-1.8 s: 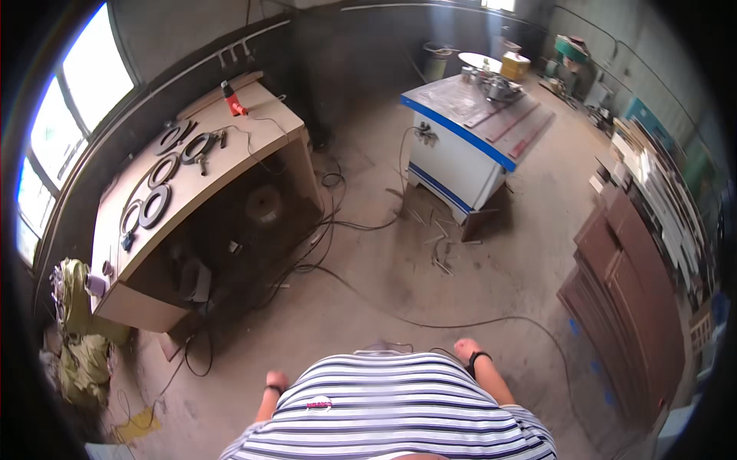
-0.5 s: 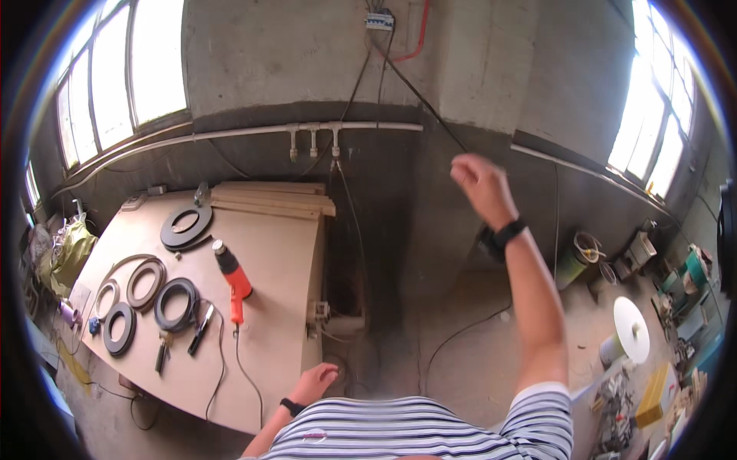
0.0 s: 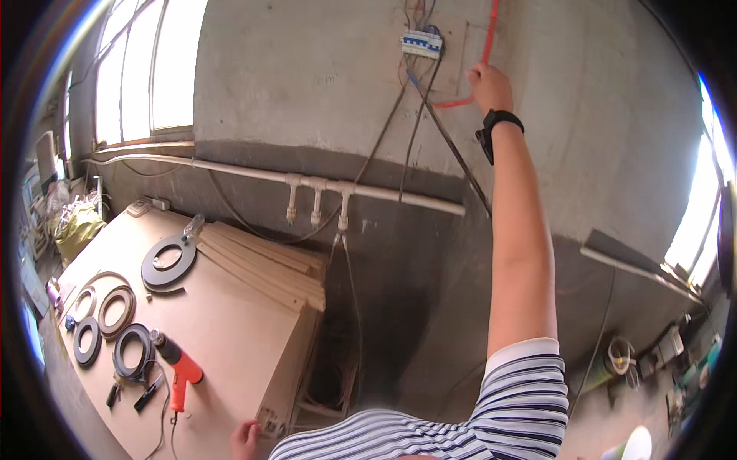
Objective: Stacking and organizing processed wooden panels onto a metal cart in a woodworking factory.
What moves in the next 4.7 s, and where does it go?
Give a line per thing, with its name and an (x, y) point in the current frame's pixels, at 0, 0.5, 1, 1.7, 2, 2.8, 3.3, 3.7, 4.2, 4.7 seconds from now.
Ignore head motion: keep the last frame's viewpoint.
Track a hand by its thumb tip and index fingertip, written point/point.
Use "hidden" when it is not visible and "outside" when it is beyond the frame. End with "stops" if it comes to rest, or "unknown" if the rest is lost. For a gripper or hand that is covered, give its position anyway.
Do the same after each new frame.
left hand: (254, 428)/(257, 423) (278, 387)/(276, 382) (281, 377)/(277, 375) outside outside unknown
right hand: (469, 70)/(472, 70) (430, 50)/(437, 38) (431, 39)/(433, 36) (332, 390)/(319, 393) outside unknown

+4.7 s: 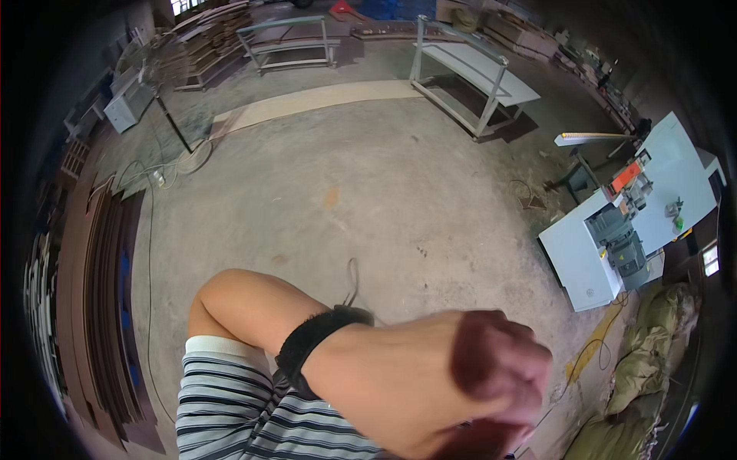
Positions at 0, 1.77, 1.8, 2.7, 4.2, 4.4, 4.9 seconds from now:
left hand: (515, 430)/(487, 415) (501, 30)/(504, 30) (502, 31)/(505, 31) (439, 98)/(436, 101) (432, 106)/(430, 108) (431, 110)/(427, 112) (438, 111)/(434, 112)
right hand: (461, 371)/(460, 372) (492, 134)/(492, 137) (492, 130)/(492, 133) (488, 129)/(489, 134) (495, 144)/(495, 150) (498, 142)/(498, 147) (498, 138)/(497, 143)

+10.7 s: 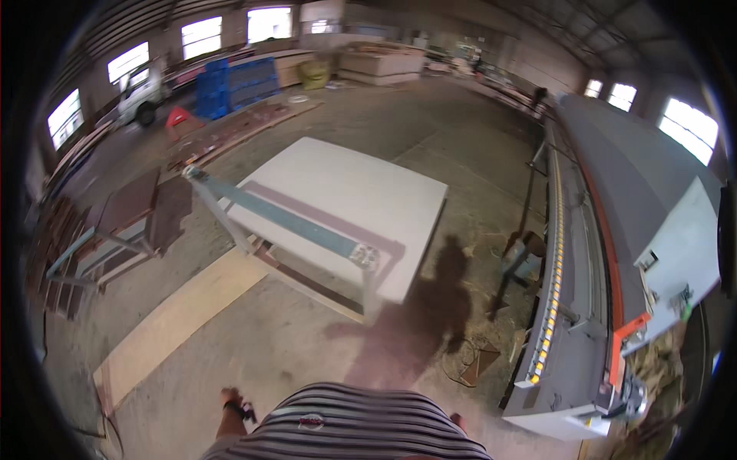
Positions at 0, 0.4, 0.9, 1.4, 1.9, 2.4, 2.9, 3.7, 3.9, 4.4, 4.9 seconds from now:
metal cart with white board top: (336, 214) (336, 214) (336, 214) (336, 214) (336, 214) (336, 214) (336, 214) (336, 214) (336, 214) (352, 209) (336, 221)
left hand: (238, 385)/(238, 385) (358, 346)/(345, 346) (179, 394)/(126, 283) (140, 290)/(157, 308) (194, 280)/(200, 243) (203, 322)/(254, 306) (298, 444)/outside (427, 253)/(449, 246) (413, 248)/(408, 226) (381, 263)/(378, 264) (336, 286)/(337, 283)
right hand: (445, 421)/(451, 423) (421, 359)/(428, 362) (580, 367)/(599, 341) (555, 364)/(553, 391) (479, 398)/(528, 388) (512, 390)/(513, 418) (530, 378)/(535, 403) (501, 375)/(509, 393) (479, 384)/(487, 401) (471, 409)/(475, 425) (451, 411)/(456, 423)

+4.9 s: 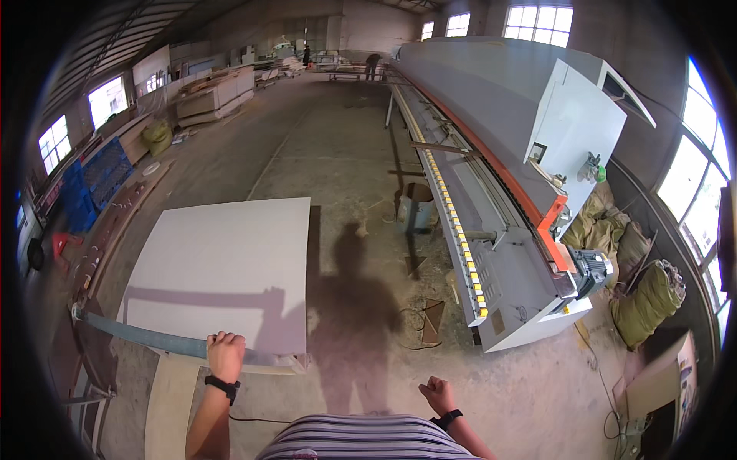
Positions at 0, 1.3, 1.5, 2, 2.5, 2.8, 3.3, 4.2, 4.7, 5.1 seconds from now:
metal cart with white board top: (217, 282) (214, 299) stops
long brown wooden strip with label: (444, 148) (444, 148) (444, 148) (444, 148) (444, 148) (495, 228) (495, 245) (287, 304) (230, 272) (230, 272)
left hand: (243, 347)/(241, 344) (229, 395)/(221, 385) (291, 402)/(286, 396) (292, 397)/(295, 398) (323, 382)/(324, 388) (334, 382)/(335, 388) (370, 323)/(371, 321) (322, 308)/(324, 308) (272, 284)/(276, 290) (311, 347)/(316, 352)
right hand: (422, 386)/(434, 392) (396, 389)/(394, 391) (403, 389)/(400, 394) (499, 344)/(494, 347) (513, 263)/(507, 265) (508, 244)/(502, 247) (506, 270)/(502, 268) (403, 304)/(393, 308) (468, 302)/(463, 303) (509, 268)/(504, 269)

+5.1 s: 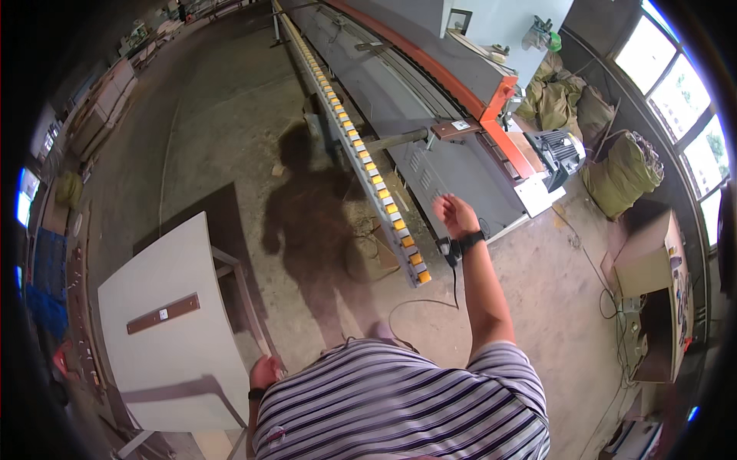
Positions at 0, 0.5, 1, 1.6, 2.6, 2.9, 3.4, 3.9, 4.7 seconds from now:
short brown wooden strip with label: (456, 128) (480, 145) (443, 146) (297, 247) (253, 309) (293, 246) (229, 307) (208, 353) (168, 335)
short brown wooden strip with label: (372, 46) (372, 46) (372, 46) (372, 46) (439, 163) (376, 205) (254, 299) (215, 350) (178, 336)
left hand: (263, 357)/(270, 358) (285, 378)/(289, 379) (289, 323)/(292, 319) (301, 285)/(303, 274) (265, 330)/(271, 322) (299, 277)/(308, 268) (263, 315)/(267, 302) (221, 348)/(222, 345) (267, 367)/(262, 361)
right hand: (450, 196)/(444, 198) (463, 149)/(461, 150) (435, 190)/(426, 184) (436, 165)/(430, 166) (442, 189)/(435, 189) (407, 258)/(394, 256) (296, 320)/(302, 319) (325, 323)/(328, 325) (329, 330)/(330, 334)

